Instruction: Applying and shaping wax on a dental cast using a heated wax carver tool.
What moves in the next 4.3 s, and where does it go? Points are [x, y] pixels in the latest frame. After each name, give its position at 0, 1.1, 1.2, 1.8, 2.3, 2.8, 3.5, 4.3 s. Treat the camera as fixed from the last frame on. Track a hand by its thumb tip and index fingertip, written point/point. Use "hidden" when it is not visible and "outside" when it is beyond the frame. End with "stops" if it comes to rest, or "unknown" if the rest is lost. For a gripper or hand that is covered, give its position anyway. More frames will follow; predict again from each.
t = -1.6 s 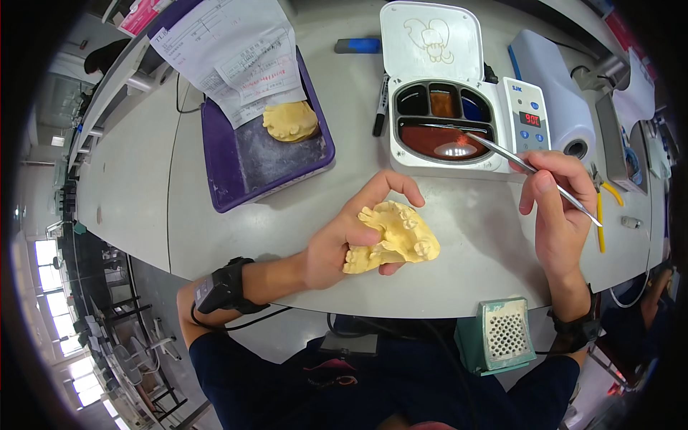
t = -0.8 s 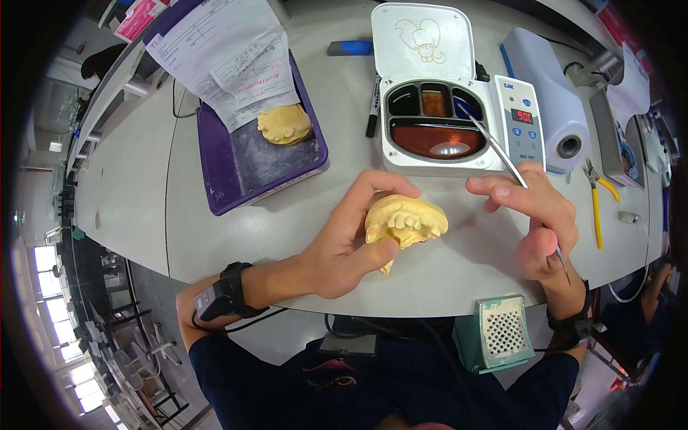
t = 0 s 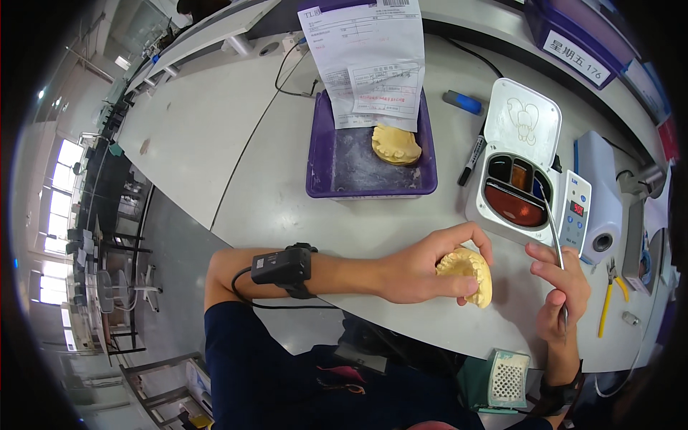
yellow plaster dental cast: [467, 273] [558, 291] [564, 277] [559, 274] [562, 269] [554, 277] [516, 279] [512, 279]
metal wax carver: [557, 247] [605, 279] [610, 274] [604, 266] [604, 263] [600, 272] [559, 256] [560, 266]
small paper slip with red print: [385, 89] [385, 89] [385, 89] [411, 81] [431, 95] [390, 85] stops
left hand: [477, 290]/[488, 262] [463, 222]/[465, 204] [403, 101]/[394, 92] [428, 155]/[411, 118] [452, 191]/[445, 133] [475, 251]/[506, 196] [487, 302]/[514, 267] [481, 300]/[509, 273]
right hand: [556, 298]/[537, 266] [524, 313]/[579, 306] [539, 295]/[590, 292] [534, 297]/[584, 293] [541, 299]/[584, 289] [531, 306]/[577, 299] [518, 291]/[552, 296] [504, 296]/[550, 298]

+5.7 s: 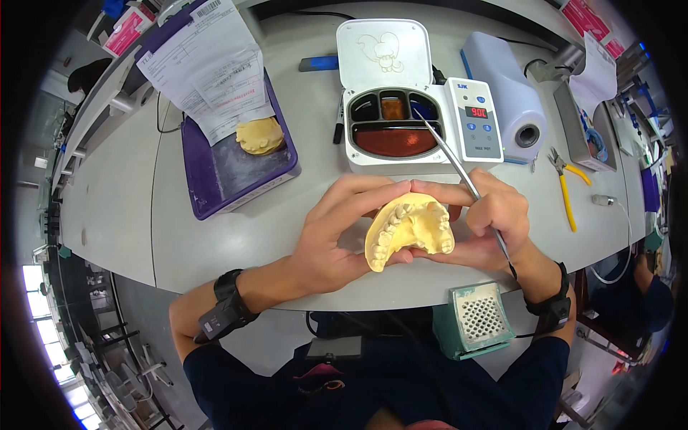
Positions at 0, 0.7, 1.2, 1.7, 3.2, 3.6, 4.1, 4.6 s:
yellow plaster dental cast: [410, 228] [384, 211] [398, 208] [355, 215] [365, 198] [362, 210] [358, 207] [357, 205]
metal wax carver: [471, 187] [566, 156] [558, 178] [560, 178] [499, 118] [499, 126] [500, 144] [491, 149]
left hand: [408, 258]/[404, 193] [383, 228]/[390, 175] [395, 234]/[402, 163] [367, 230]/[360, 169] [367, 241]/[357, 166] [375, 246]/[358, 175] [373, 235]/[352, 165] [372, 234]/[351, 163]
right hand: [422, 252]/[475, 225] [603, 204]/[539, 163] [556, 162]/[540, 162] [550, 167]/[549, 156] [503, 116]/[489, 109] [491, 124]/[478, 114] [480, 144]/[475, 138] [479, 153]/[474, 144]

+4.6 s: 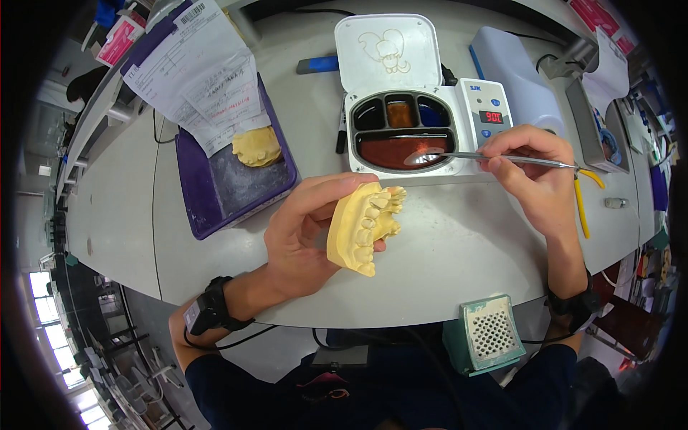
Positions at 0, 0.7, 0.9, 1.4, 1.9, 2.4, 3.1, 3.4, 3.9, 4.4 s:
yellow plaster dental cast: [363, 226] [364, 224] [364, 224] [362, 228] [357, 229] [357, 229] [355, 229] [347, 229] [326, 215] [342, 225]
metal wax carver: [507, 159] [494, 204] [490, 203] [490, 203] [514, 170] [499, 198] [487, 198] [491, 197] [498, 169] [503, 179]
left hand: [380, 253]/[355, 182] [376, 247]/[364, 179] [380, 253]/[363, 179] [378, 252]/[358, 186] [377, 248]/[346, 188] [379, 246]/[345, 192] [377, 246]/[343, 194] [374, 246]/[331, 193] [353, 233]/[308, 179] [367, 241]/[326, 190]
right hand: [494, 164]/[489, 154] [486, 214]/[479, 206] [479, 214]/[471, 205] [480, 214]/[473, 206] [494, 175]/[490, 166] [493, 205]/[489, 200] [477, 211]/[472, 203] [474, 212]/[466, 202] [470, 181]/[463, 173] [480, 187]/[473, 179]

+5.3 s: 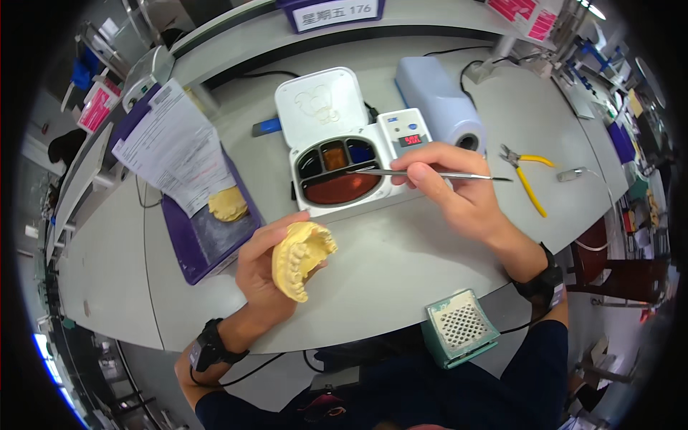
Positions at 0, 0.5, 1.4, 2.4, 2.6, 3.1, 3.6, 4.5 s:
yellow plaster dental cast: [302, 256] [291, 239] [297, 249] [295, 248] [306, 245] [306, 254] [311, 258] [310, 260]
metal wax carver: [430, 174] [432, 340] [513, 199] [511, 172] [517, 165] [421, 206] [411, 221] [416, 217]
left hand: [329, 263]/[288, 225] [316, 253]/[272, 215] [321, 259]/[281, 222] [319, 260]/[280, 216] [323, 257]/[290, 215] [327, 264]/[290, 227] [330, 269]/[296, 231] [330, 270]/[295, 234]
right hand: [412, 177]/[402, 177] outside/[478, 415] [526, 190]/[510, 203] [497, 167]/[494, 156] [501, 159]/[497, 152] [415, 212]/[412, 208] [402, 233]/[394, 226] [406, 228]/[401, 223]

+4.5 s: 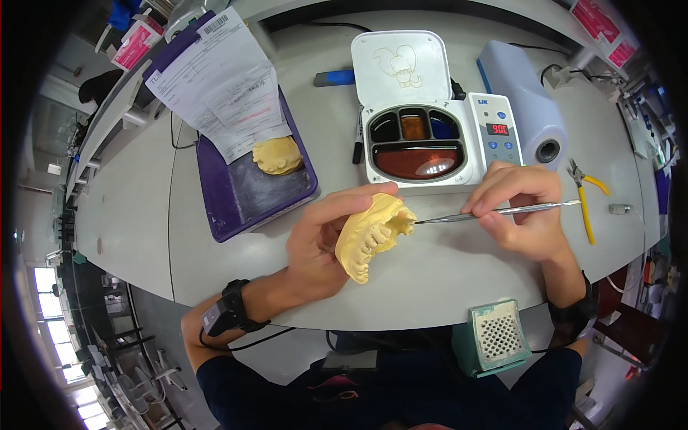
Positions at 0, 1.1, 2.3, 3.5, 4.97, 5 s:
yellow plaster dental cast: [373, 233] [373, 214] [376, 229] [378, 235] [369, 232] [369, 232]
metal wax carver: [498, 212] [522, 153] [511, 180] [486, 208] stops
left hand: [390, 248]/[366, 200] [385, 253]/[368, 174] [387, 246]/[369, 188] [389, 247]/[366, 201] [390, 246]/[351, 202] [390, 246]/[351, 202]
right hand: [483, 221]/[482, 214] [531, 150]/[506, 141] [497, 182]/[494, 174] [480, 220]/[480, 209] [484, 217]/[486, 204] [485, 217]/[486, 204]

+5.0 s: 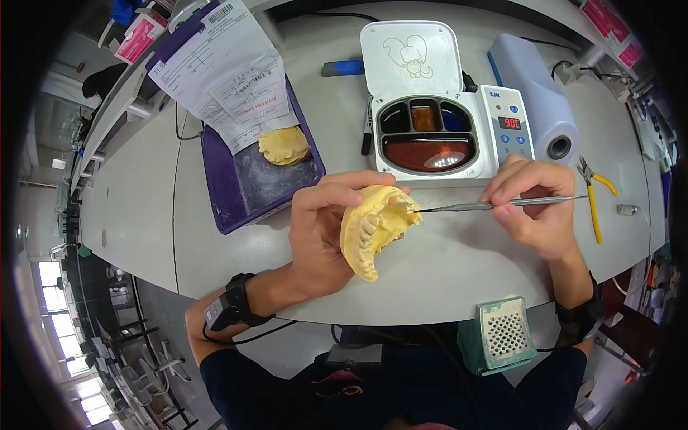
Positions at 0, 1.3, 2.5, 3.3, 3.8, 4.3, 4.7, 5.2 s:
metal wax carver: [501, 203] [509, 197] [516, 187] [513, 189] [503, 207] [495, 217] stops
right hand: [496, 214]/[498, 201] [502, 206]/[506, 195] [501, 187]/[503, 179] [496, 190]/[498, 181] [492, 219]/[495, 206] [481, 224]/[480, 216] [482, 224]/[482, 216] [483, 219]/[487, 215]

